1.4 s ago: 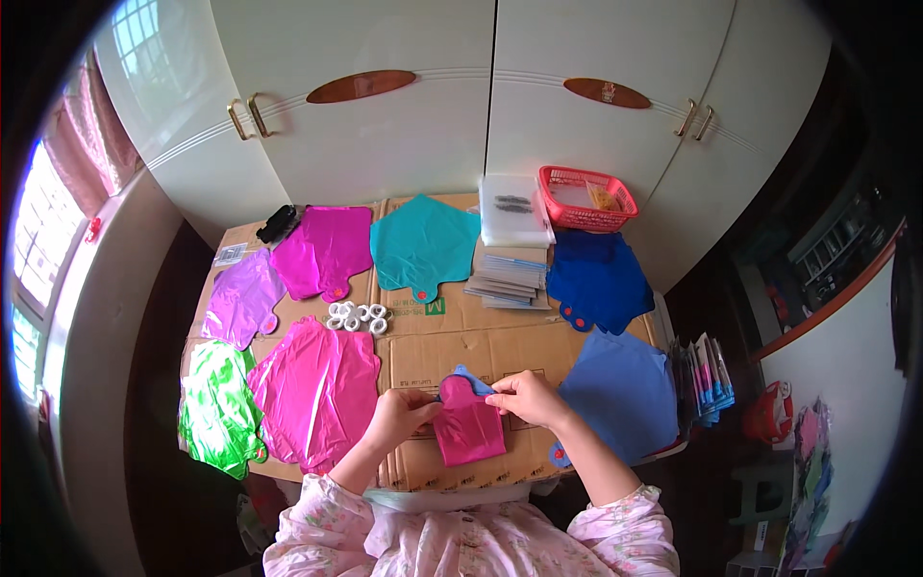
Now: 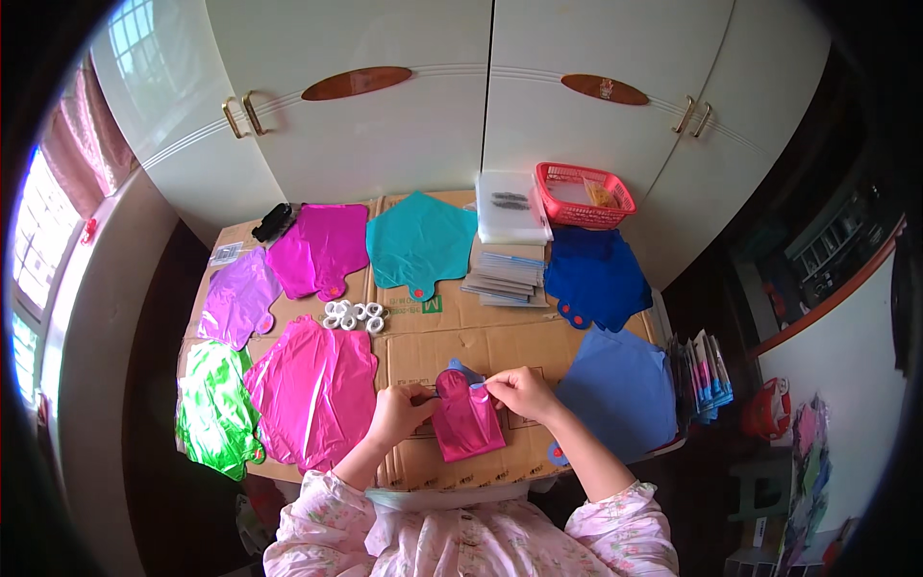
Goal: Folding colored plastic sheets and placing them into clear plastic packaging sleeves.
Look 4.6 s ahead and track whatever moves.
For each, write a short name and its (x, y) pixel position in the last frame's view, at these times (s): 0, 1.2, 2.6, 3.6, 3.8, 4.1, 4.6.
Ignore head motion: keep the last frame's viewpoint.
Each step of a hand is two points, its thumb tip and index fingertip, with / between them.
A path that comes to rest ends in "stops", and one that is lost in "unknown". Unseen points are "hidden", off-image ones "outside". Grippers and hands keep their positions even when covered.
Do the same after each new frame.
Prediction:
folded pink foil balloon bundle: (466, 418) (473, 431) (467, 437) (466, 437) (461, 436) (464, 451) (468, 466)
left hand: (437, 400)/(432, 399) (435, 425)/(437, 419) (431, 450)/(435, 437) (436, 438)/(433, 419) (455, 326)/(454, 325) (490, 311)/(487, 311) (493, 293)/(488, 293)
right hand: (487, 388)/(482, 388) (491, 397)/(487, 394) (484, 427)/(479, 408) (488, 439)/(475, 416) (478, 449)/(469, 419) (467, 485)/(472, 438) (485, 482)/(476, 451)

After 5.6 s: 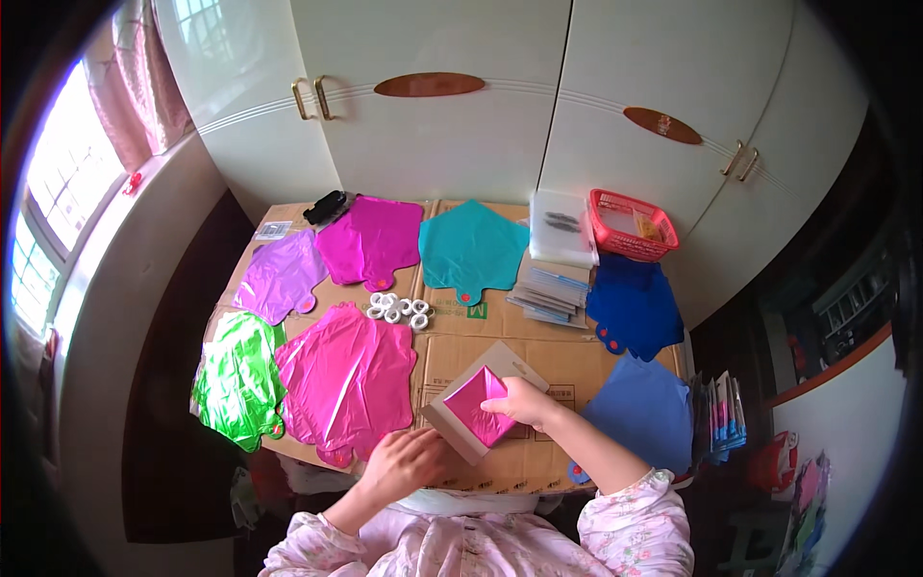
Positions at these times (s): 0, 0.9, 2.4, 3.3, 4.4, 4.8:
left hand: (439, 467)/(441, 444) (461, 480)/(477, 445) (495, 491)/(500, 447) stops
right hand: (481, 405)/(478, 389) (501, 420)/(474, 383) (495, 385)/(502, 384) (491, 390)/(493, 384) (487, 402)/(490, 402) (459, 389)/(457, 375)

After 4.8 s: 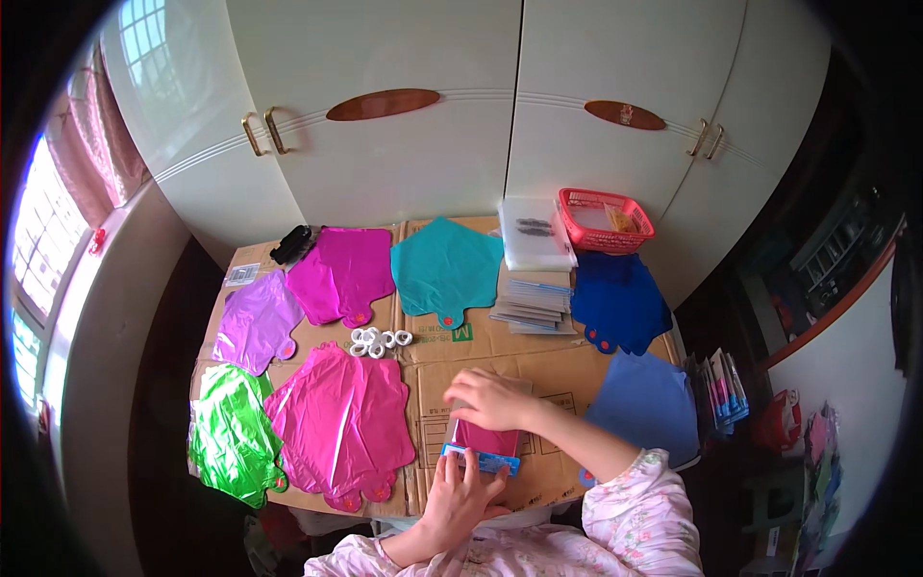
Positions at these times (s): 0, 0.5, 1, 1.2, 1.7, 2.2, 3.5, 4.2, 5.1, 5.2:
folded pink foil balloon bundle: (486, 436) (484, 439) (481, 433) (485, 432) (486, 435) (487, 434) (469, 432) (485, 419) (494, 395) (495, 393)
backing card with blue barcode flap: (487, 426) (486, 428) (486, 425) (487, 421) (487, 422) (487, 420) (471, 420) (487, 407) (496, 386) (497, 383)
clear plastic sleeve: hidden hidden hidden (531, 232) (531, 231) (535, 236) (543, 349) (516, 356) (506, 352) (507, 350)
left hand: (505, 508)/(507, 467) (487, 495)/(504, 468) (486, 479)/(501, 462) (485, 481)/(501, 469) (491, 481)/(510, 468) (494, 479)/(507, 459) (470, 476)/(488, 456) (487, 466)/(505, 447) (491, 444)/(511, 418) (491, 442)/(511, 417)
right hand: (456, 415)/(451, 401) (456, 413)/(434, 405) (455, 404)/(438, 393) (483, 320)/(469, 308) (536, 267)/(533, 265) (539, 271)/(544, 273) (515, 378)/(515, 378) (501, 399)/(496, 394) (522, 423)/(508, 404) (521, 424)/(509, 404)

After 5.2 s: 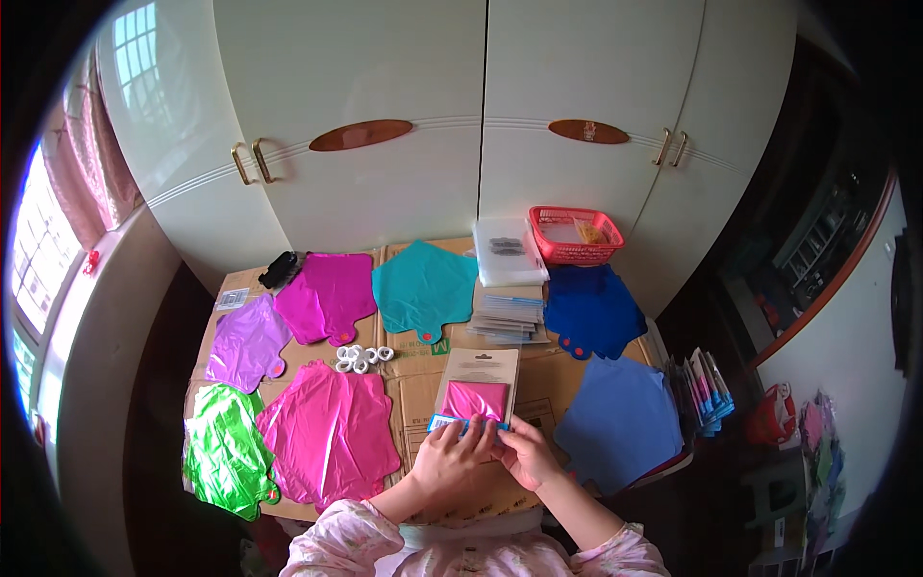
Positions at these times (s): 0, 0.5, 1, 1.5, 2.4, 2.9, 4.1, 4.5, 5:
folded pink foil balloon bundle: (475, 401) (479, 404) (472, 408) (472, 408) (472, 406) (474, 408) (468, 400) (467, 405) (459, 416)
clear plastic sleeve: (482, 358) (483, 366) (473, 371) (472, 374) (473, 375) (476, 378) (467, 383) (467, 393) (460, 405)
left hand: (473, 448)/(490, 423) (440, 432)/(430, 409) (436, 433)/(437, 436) (436, 432)/(432, 439) (431, 424)/(435, 434) (438, 431)/(440, 432) (441, 434)/(433, 435) (451, 443)/(449, 435) (451, 452)/(455, 446)
right hand: (501, 429)/(489, 411) (508, 435)/(499, 425) (501, 433)/(490, 425) (503, 431)/(496, 430) (503, 430)/(497, 429) (505, 429)/(499, 428) (491, 437)/(494, 431) (489, 442)/(493, 437) (481, 449)/(484, 442)

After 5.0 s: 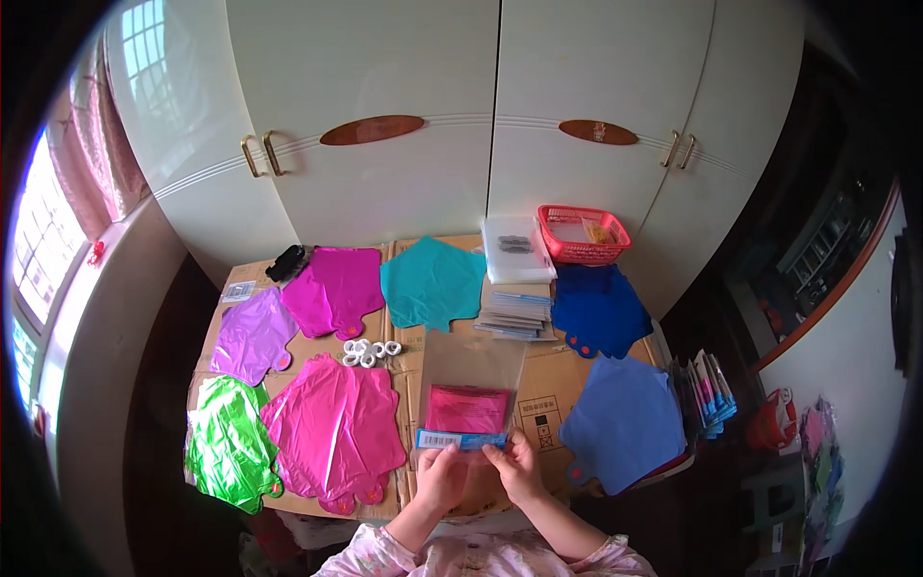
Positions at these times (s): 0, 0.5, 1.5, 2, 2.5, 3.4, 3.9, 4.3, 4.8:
folded pink foil balloon bundle: (466, 411) (460, 432) (468, 455) (469, 470) (466, 435) (473, 415) stops
backing card with blue barcode flap: (469, 395) (466, 418) (481, 441) (482, 456) (473, 423) (473, 405) stops
clear plastic sleeve: (469, 400) (464, 420) (478, 444) (479, 458) (469, 427) (473, 409) stops
thin clear straw: hidden hidden hidden hidden hidden hidden hidden (509, 306) (490, 463)
left hand: (457, 448)/(461, 441) (444, 458)/(446, 457) (443, 477)/(448, 469) (446, 485)/(445, 478) (444, 470)/(441, 455) (459, 460)/(469, 440) (466, 450)/(471, 434) (465, 451)/(467, 439) (465, 452)/(465, 439)
right hand: (488, 445)/(490, 438) (528, 417)/(545, 388) (527, 413)/(523, 410) (551, 429)/(525, 428) (511, 390)/(508, 390) (488, 384)/(485, 381) (529, 311)/(528, 312) (531, 319)/(535, 315) (503, 478)/(500, 473)

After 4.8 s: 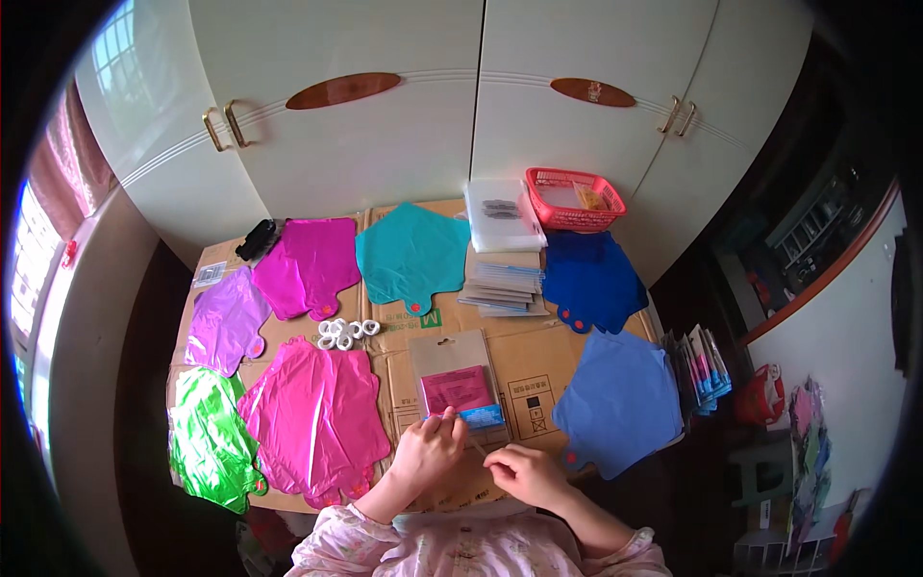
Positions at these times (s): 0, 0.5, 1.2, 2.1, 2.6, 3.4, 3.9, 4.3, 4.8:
thin clear straw: (480, 450) (494, 410) hidden hidden hidden hidden hidden hidden hidden
left hand: (453, 438)/(453, 424) (454, 442)/(455, 430) (455, 447)/(454, 434) (472, 459)/(477, 447) (487, 443)/(486, 434) (402, 451)/(388, 440) (403, 463)/(420, 446) (419, 444)/(417, 440) (422, 432)/(405, 425)
right hand: (495, 465)/(491, 460) (493, 441)/(497, 432) (500, 428)/(495, 415) (512, 427)/(493, 416) (514, 431)/(492, 418) (495, 438)/(492, 421) (495, 438)/(492, 422) (495, 433)/(496, 421) (486, 423)/(488, 389)

